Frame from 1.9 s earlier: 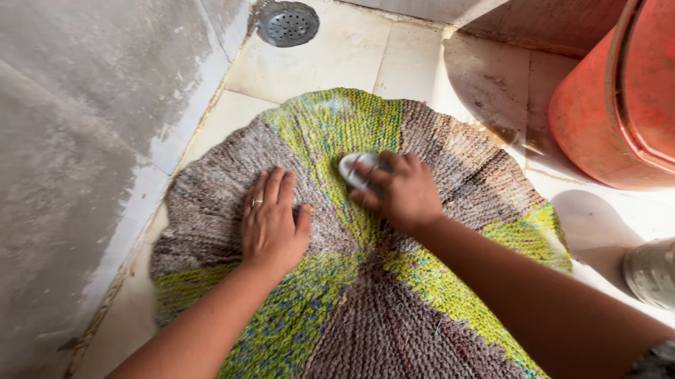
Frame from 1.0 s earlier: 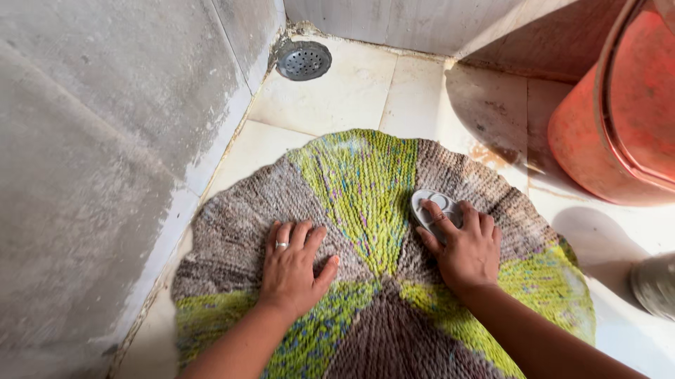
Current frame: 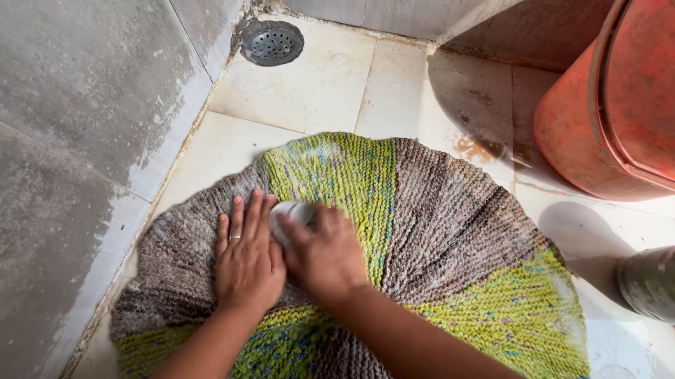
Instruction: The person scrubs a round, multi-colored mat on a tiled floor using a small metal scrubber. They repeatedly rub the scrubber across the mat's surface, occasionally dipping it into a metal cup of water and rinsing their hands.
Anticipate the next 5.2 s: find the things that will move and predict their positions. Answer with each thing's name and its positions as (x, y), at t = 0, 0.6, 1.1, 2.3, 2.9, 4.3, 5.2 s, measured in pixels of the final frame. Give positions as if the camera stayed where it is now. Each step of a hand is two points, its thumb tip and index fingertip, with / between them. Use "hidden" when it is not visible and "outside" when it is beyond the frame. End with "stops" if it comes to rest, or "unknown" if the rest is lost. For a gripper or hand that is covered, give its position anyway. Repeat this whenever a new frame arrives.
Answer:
round green and brown knitted mat: (353, 300) (356, 295) (358, 294) (358, 288) (358, 290) (346, 249) (352, 252)
gray oval scrub brush: (295, 224) (389, 157) (383, 125) (294, 150) (470, 151) (412, 177) (511, 177)
left hand: (271, 231)/(259, 191) (268, 236)/(230, 203) (268, 239)/(233, 207) (309, 210)/(268, 155) (300, 203)/(261, 156) (281, 216)/(276, 177) (338, 243)/(329, 199)
right hand: (295, 234)/(294, 207) (373, 172)/(382, 148) (374, 138)/(368, 119) (281, 162)/(286, 140) (453, 157)/(466, 137) (407, 195)/(400, 176) (485, 180)/(509, 159)

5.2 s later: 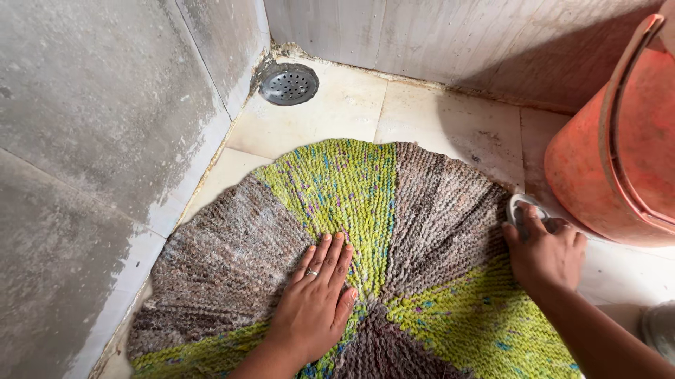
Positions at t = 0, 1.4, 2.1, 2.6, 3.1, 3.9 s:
round green and brown knitted mat: (369, 298) (384, 296) (380, 225) (364, 264) (353, 292) (360, 310)
gray oval scrub brush: (529, 218) (526, 285) (482, 178) (455, 205) (393, 312) (491, 289)
left hand: (354, 287)/(345, 242) (379, 332)/(372, 264) (375, 251)/(364, 202) (353, 287)/(334, 252) (334, 302)/(329, 256) outside/(370, 326)
right hand: (503, 222)/(527, 200) (496, 299)/(513, 268) (466, 191)/(474, 164) (440, 218)/(455, 190) (398, 350)/(396, 296) (471, 309)/(493, 282)

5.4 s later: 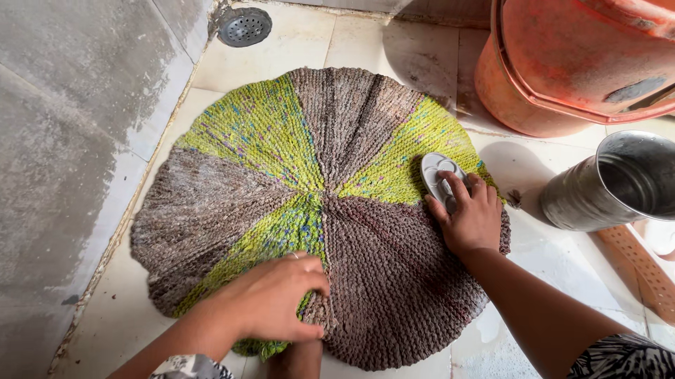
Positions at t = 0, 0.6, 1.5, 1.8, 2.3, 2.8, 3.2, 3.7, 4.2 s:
round green and brown knitted mat: (325, 198) (335, 205) (337, 205) (342, 205) (333, 198) (330, 199) (337, 202) (332, 205) (331, 195)
gray oval scrub brush: (445, 181) (445, 188) (448, 211) (370, 204) (449, 146) (487, 163) (367, 190) (446, 170) (470, 154)
left hand: (312, 340)/(320, 299) (334, 238)/(325, 263) (332, 199)/(334, 167) (349, 235)/(346, 193) (342, 239)/(344, 200) (340, 236)/(348, 158) (342, 239)/(349, 159) (341, 240)/(347, 161) (313, 215)/(301, 162)
right hand: (429, 199)/(444, 173) (429, 208)/(443, 182) (437, 238)/(461, 208) (364, 225)/(382, 196) (430, 159)/(458, 151) (467, 175)/(492, 171) (359, 207)/(367, 180) (427, 178)/(446, 165) (450, 164)/(466, 147)

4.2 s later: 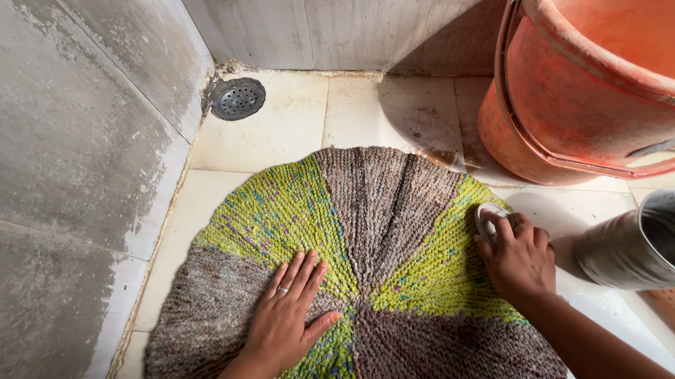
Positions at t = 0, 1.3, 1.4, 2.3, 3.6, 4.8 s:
round green and brown knitted mat: (359, 300) (366, 288) (365, 286) (363, 289) (371, 280) (368, 277)
gray oval scrub brush: (496, 226) (466, 286) (466, 286) (466, 286) (455, 289) (508, 243)
left hand: (338, 313)/(318, 256) (390, 283)/(378, 238) (389, 285)/(376, 239) (412, 189)/(419, 191) (357, 256)/(346, 220) (282, 235)/(263, 205)
right hand: (474, 236)/(487, 213) (594, 202)/(580, 206) (574, 203)/(560, 210) (437, 192)/(418, 196) (415, 275)/(457, 239) (425, 236)/(459, 212)

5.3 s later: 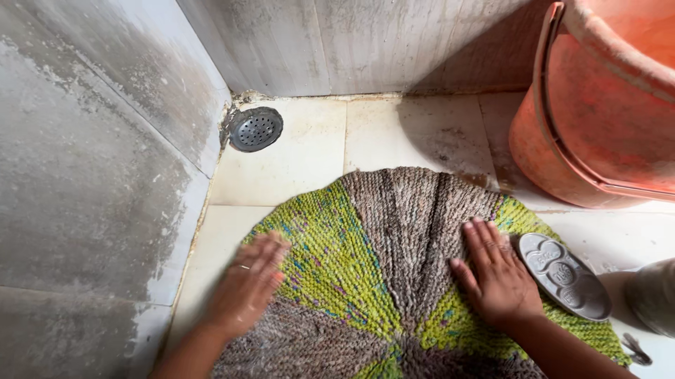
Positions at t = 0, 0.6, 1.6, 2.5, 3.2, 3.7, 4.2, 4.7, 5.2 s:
round green and brown knitted mat: (399, 321) (406, 322) (408, 317) (408, 313) (390, 305) (422, 299) (388, 293) (396, 280) (385, 279)
left hand: (281, 271)/(284, 239) (307, 237)/(260, 216) (298, 206)/(279, 230) (353, 243)/(340, 248) (295, 205)/(277, 222) (389, 310)/(365, 301) (336, 224)/(309, 199) (414, 304)/(388, 256) (391, 294)/(368, 253)
right hand: (451, 262)/(466, 218) (407, 307)/(403, 266) (426, 297)/(427, 271) (427, 297)/(427, 267) (424, 301)/(429, 266) (428, 298)/(434, 264) (415, 275)/(422, 238) (426, 193)/(443, 194) (414, 239)/(394, 223)

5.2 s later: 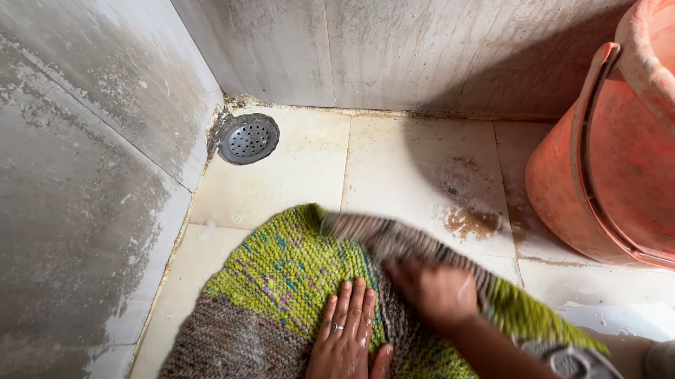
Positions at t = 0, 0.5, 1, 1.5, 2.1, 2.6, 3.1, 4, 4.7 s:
round green and brown knitted mat: (380, 326) (379, 319) (389, 324) (388, 335) (398, 345) (397, 347) (396, 313) (372, 377) (366, 353)
gray oval scrub brush: (575, 364) (575, 364) (575, 364) (575, 364) (534, 374) outside (504, 264) (491, 377) (518, 339)
left hand: (386, 347)/(364, 296) (393, 347)/(361, 289) (399, 353)/(367, 294) (400, 355)/(368, 291) (409, 341)/(390, 285) (386, 279)/(374, 245) (328, 278)/(314, 253) outside/(253, 374) (363, 283)/(353, 239)
right hand: (414, 280)/(393, 259) (416, 276)/(424, 287) (417, 240)/(429, 250) (397, 316)/(415, 329) (504, 351)/(534, 328) outside/(531, 370) (487, 286)/(490, 240) outside/(480, 333) (498, 324)/(486, 306)

